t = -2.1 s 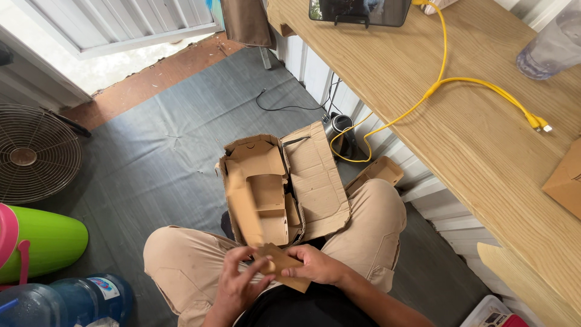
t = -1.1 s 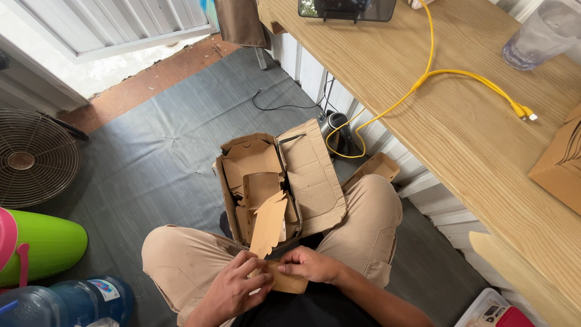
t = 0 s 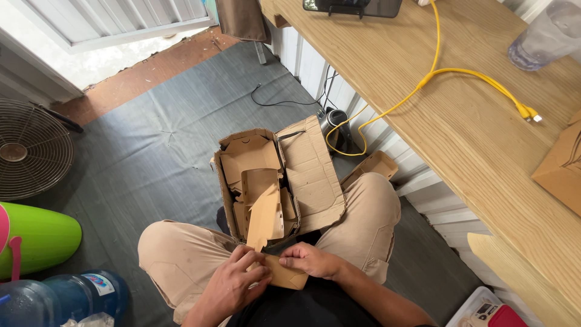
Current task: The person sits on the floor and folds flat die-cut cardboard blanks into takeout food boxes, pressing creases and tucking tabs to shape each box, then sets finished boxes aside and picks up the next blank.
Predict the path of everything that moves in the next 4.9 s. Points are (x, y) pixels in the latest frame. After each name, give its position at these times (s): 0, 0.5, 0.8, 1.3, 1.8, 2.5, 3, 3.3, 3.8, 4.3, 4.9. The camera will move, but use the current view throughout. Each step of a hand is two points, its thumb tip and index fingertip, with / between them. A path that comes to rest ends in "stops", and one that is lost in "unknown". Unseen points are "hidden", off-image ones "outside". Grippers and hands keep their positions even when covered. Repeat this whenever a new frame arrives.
brown cardboard clamshell box blank: (271, 248) (273, 250) (272, 250) (276, 250) (278, 246) (283, 245) (288, 235) (289, 236) (289, 230) (294, 214) (294, 212)
left hand: (267, 284)/(269, 274) (269, 282)/(270, 274) (271, 283)/(269, 274) (276, 275)/(263, 269) (276, 265)/(270, 252) (278, 264)/(272, 247) (290, 267)/(266, 224) (301, 283)/(266, 224) (295, 270)/(250, 215) (259, 251)/(251, 217) (253, 249)/(269, 238)
right hand: (281, 261)/(279, 270) (281, 263)/(277, 265) (281, 262)/(275, 264) (282, 258)/(276, 258) (283, 256)/(275, 257) (282, 257)/(282, 267) (297, 229)/(284, 228) (299, 226)/(286, 223) (304, 227)/(280, 223) (275, 284)/(272, 266) (275, 277)/(277, 268)

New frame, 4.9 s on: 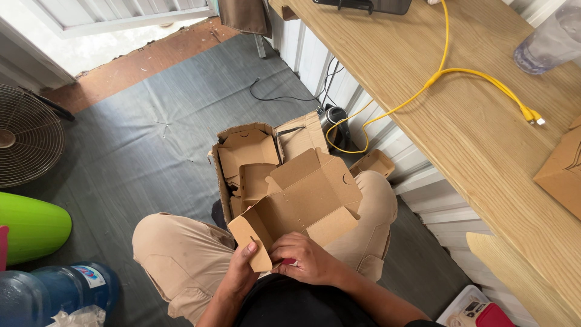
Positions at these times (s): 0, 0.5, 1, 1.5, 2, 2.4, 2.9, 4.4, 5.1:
brown cardboard clamshell box blank: (292, 209) (293, 209) (303, 217) (302, 250) (301, 248) (299, 248) stops
left hand: (251, 244)/(267, 234) (251, 244)/(267, 235) (257, 233)/(274, 232) (271, 264)/(270, 243) (268, 268)/(264, 246) (267, 268)/(256, 251) (272, 276)/(257, 254) (274, 263)/(271, 262) (269, 260)/(264, 259)
right hand: (273, 273)/(275, 264) (275, 271)/(276, 264) (273, 266)/(275, 261) (278, 262)/(273, 266) (277, 264)/(282, 268) (277, 263)/(275, 266) (275, 264)/(275, 268) (275, 275)/(276, 277) (279, 261)/(274, 271)

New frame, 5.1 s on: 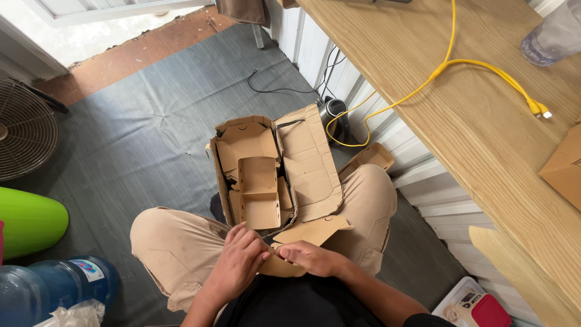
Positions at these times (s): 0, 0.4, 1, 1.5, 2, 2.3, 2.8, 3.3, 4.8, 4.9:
brown cardboard clamshell box blank: (296, 243) (279, 207) (281, 198) (289, 200) (289, 197) (281, 208) (278, 213) (278, 214) (258, 209) (268, 207)
left hand: (269, 253)/(264, 252) (275, 246)/(268, 230) (278, 236)/(263, 235) (273, 231)/(263, 231) (278, 230)/(268, 230) (280, 254)/(237, 202) (278, 247)/(252, 193) (282, 244)/(254, 199) (254, 216)/(248, 207) (256, 216)/(249, 211)
right hand: (279, 254)/(273, 264) (291, 220)/(286, 206) (288, 234)/(284, 226) (288, 230)/(284, 219) (290, 230)/(283, 222) (290, 238)/(283, 226) (289, 241)/(281, 226) (283, 236)/(274, 223) (291, 228)/(271, 220) (284, 224)/(271, 224)

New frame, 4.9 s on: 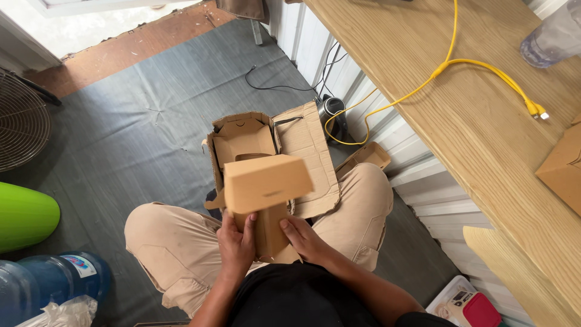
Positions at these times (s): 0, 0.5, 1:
brown cardboard clamshell box blank: (265, 203) (264, 193) (298, 171)
left hand: (254, 213)/(246, 207) (256, 210)/(247, 201) (264, 222)/(259, 199)
right hand: (281, 221)/(268, 221) (279, 216)/(274, 225) (299, 201)/(286, 207)

